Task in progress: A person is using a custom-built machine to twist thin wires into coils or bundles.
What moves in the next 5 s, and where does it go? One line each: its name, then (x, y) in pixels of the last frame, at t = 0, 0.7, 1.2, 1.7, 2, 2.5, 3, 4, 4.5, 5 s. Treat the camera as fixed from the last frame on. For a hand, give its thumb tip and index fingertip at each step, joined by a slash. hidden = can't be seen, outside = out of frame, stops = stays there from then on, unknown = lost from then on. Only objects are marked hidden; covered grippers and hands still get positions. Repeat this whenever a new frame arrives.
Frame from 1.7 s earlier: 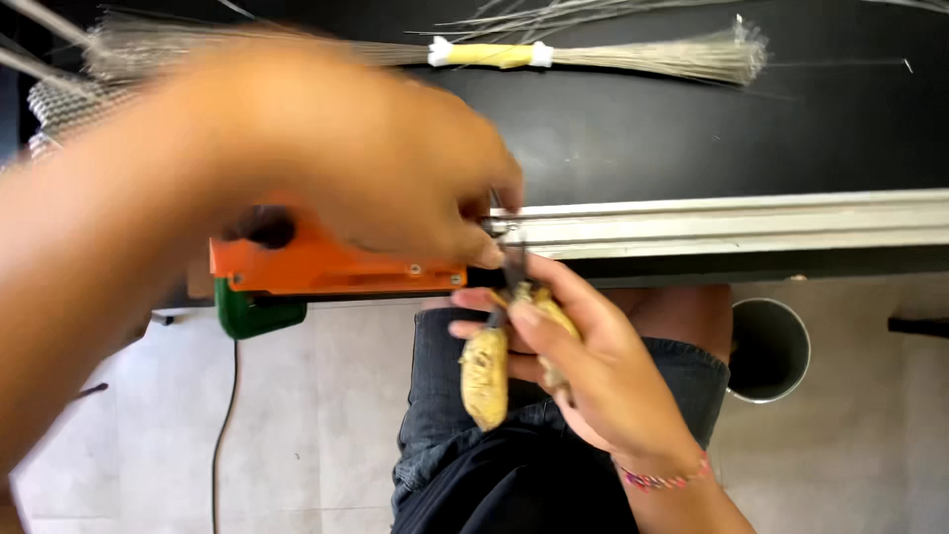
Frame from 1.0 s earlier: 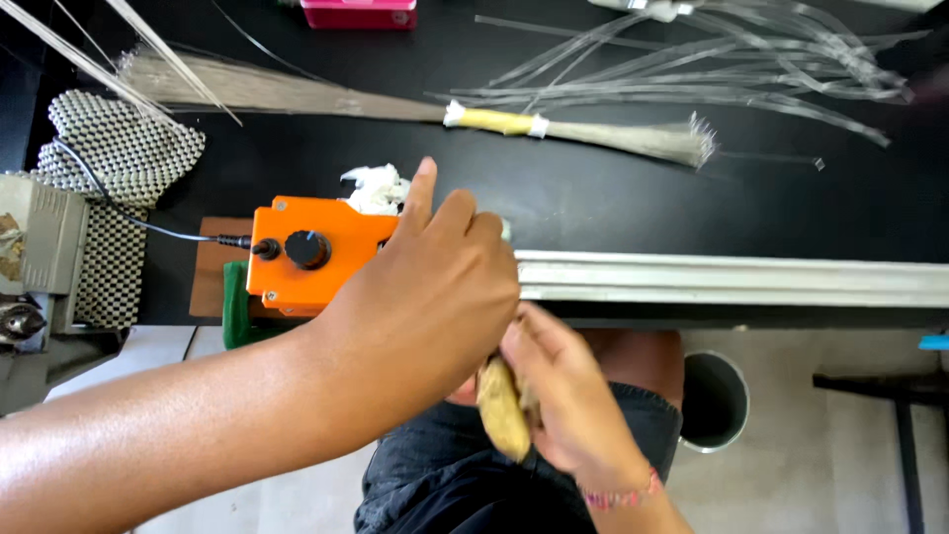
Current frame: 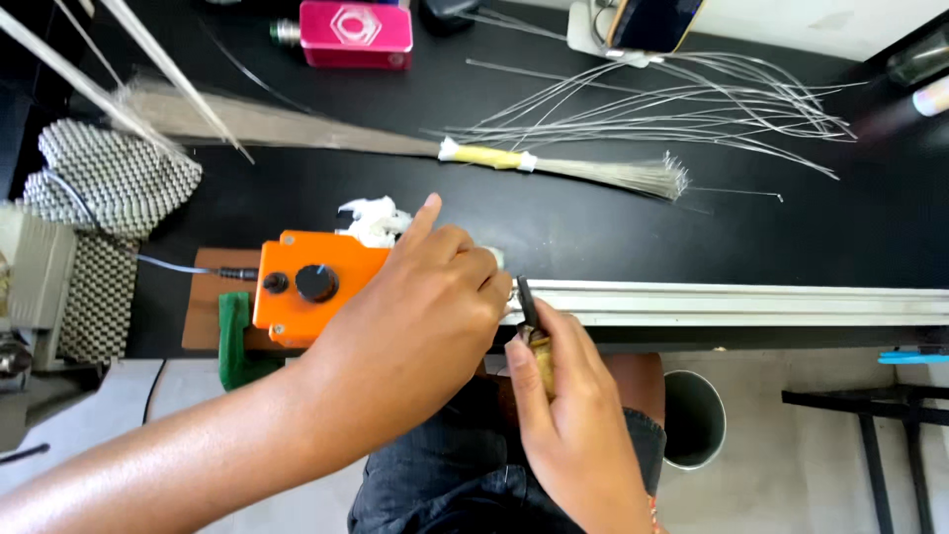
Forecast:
yellow-handled pliers: (535, 341) (584, 357) (934, 160) outside stops
single thin wire strand: hidden hidden hidden hidden hidden hidden (131, 245) (363, 375) (432, 413) (442, 340)
left hand: (465, 303)/(478, 313) (497, 330)/(515, 268) unknown
right hand: (519, 347)/(525, 300) (567, 372)/(564, 329) (915, 172)/(947, 135) (866, 342)/(929, 294) (561, 300)/(554, 259) unknown

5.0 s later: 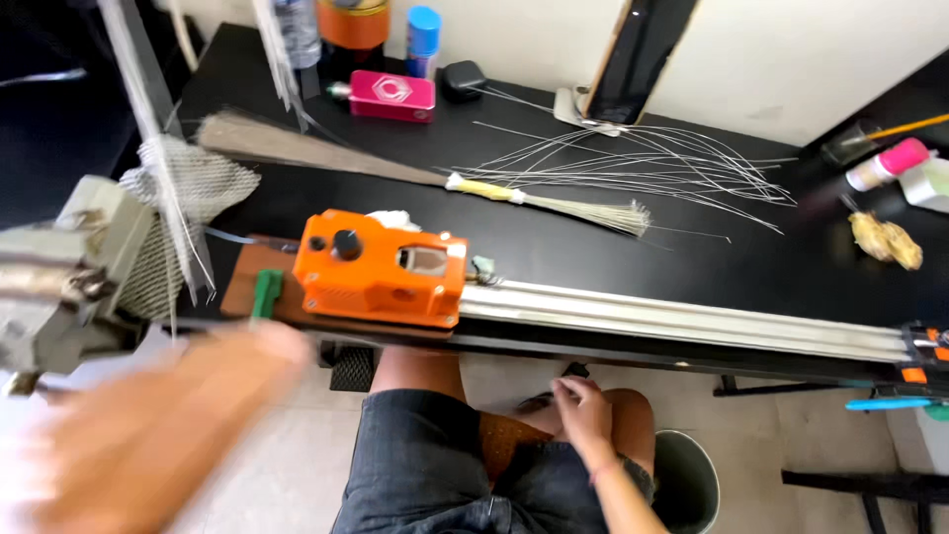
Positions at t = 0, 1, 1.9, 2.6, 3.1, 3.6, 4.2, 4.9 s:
right hand: (547, 382)/(545, 378) (492, 409)/(489, 414) (494, 429)/(500, 442) (520, 303)/(516, 308) (525, 306)/(521, 313) (528, 308)/(525, 316) (516, 311)/(517, 317) (507, 312)/(511, 329)

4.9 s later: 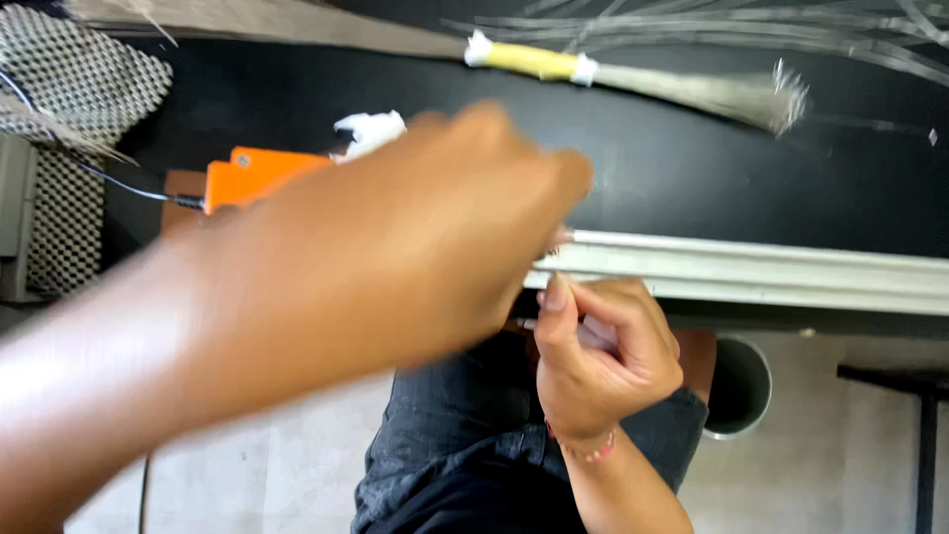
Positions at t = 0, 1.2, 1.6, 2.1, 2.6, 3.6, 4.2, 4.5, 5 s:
single thin wire strand: hidden hidden (574, 302) (550, 361) (567, 362) (538, 331) (551, 337) (569, 337) (578, 337)
left hand: (463, 254)/(467, 265) (460, 309)/(494, 271) (432, 452)/(475, 432) (477, 457)/(495, 446) (528, 477)/(546, 426) (509, 401)/(518, 386) (554, 430)/(564, 423) (549, 423)/(557, 379) (534, 434)/(547, 389)
right hand: (555, 277)/(559, 296) (566, 286)/(580, 284) (566, 347)/(571, 335) (531, 441)/(535, 422) (546, 472)/(547, 455) (517, 200)/(513, 196) (554, 401)/(563, 359) (549, 432)/(563, 412) (553, 431)/(562, 420)

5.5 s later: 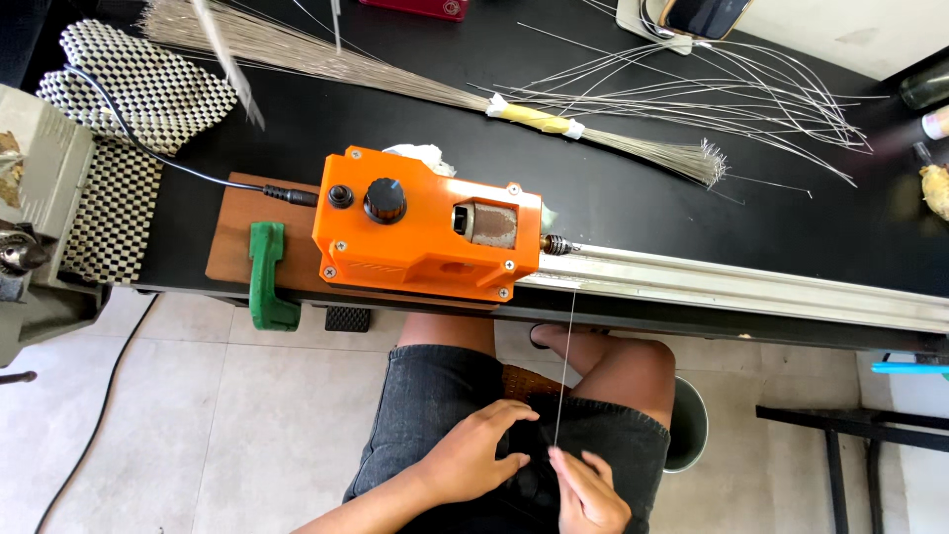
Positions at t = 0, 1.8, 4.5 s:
left hand: (526, 458)/(538, 417) (830, 312)/(852, 337) (830, 304)/(850, 327)

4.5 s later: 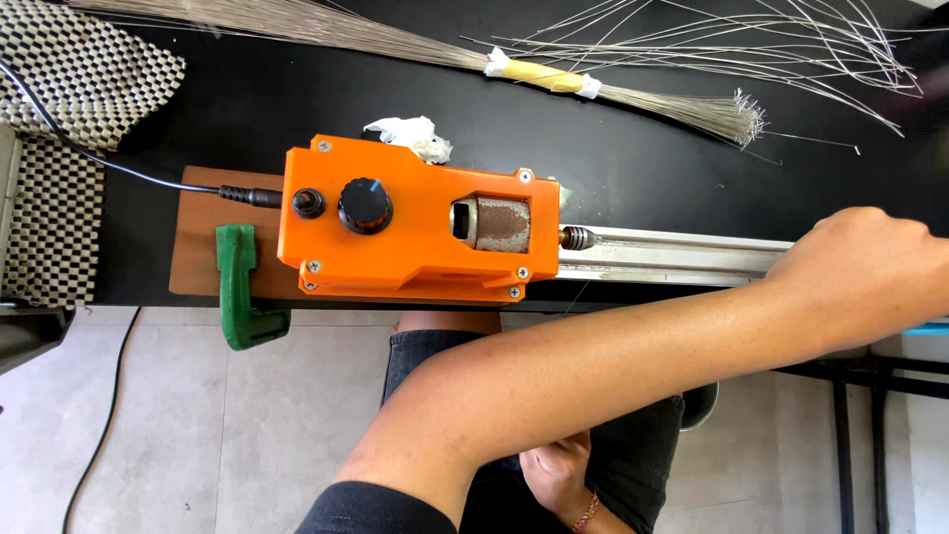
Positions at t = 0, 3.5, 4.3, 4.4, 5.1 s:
left hand: (867, 279)/(891, 307) (896, 275)/(921, 313) (881, 266)/(931, 318) (893, 270)/(931, 318) (909, 280)/(934, 323)

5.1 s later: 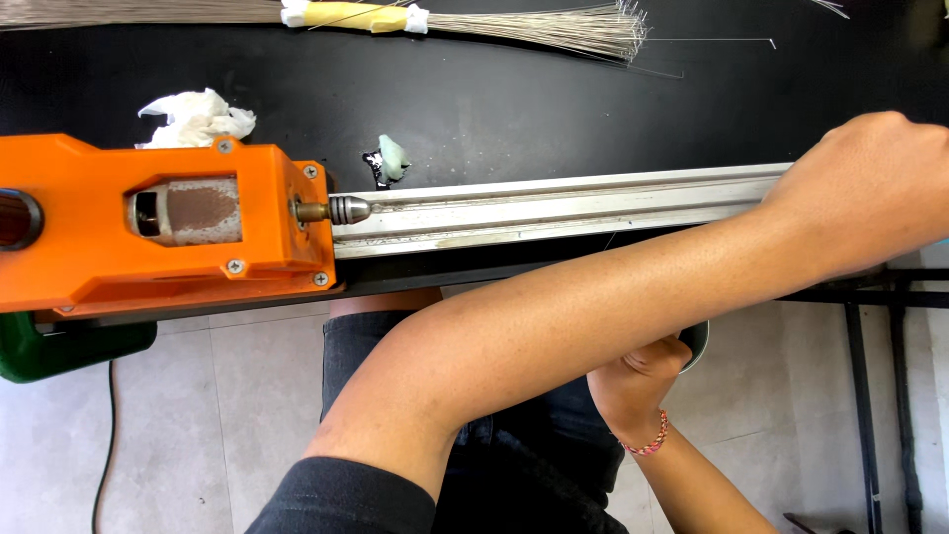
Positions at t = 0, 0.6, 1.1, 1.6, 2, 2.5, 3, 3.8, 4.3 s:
single thin wire strand: (611, 240) (627, 238) (640, 232) hidden hidden hidden hidden hidden hidden
left hand: (865, 186)/(890, 231) (887, 186)/(905, 220) (885, 177)/(912, 222) (900, 175)/(930, 217) (922, 179)/(945, 217) (934, 185)/outside outside outside outside
right hand: (619, 340)/(646, 374) (633, 330)/(663, 372) (646, 323)/(672, 369) (670, 322)/(690, 364) (683, 318)/(702, 364) (698, 318)/(716, 360) (710, 314)/(728, 359) (734, 307)/(750, 356) (751, 309)/(764, 355)

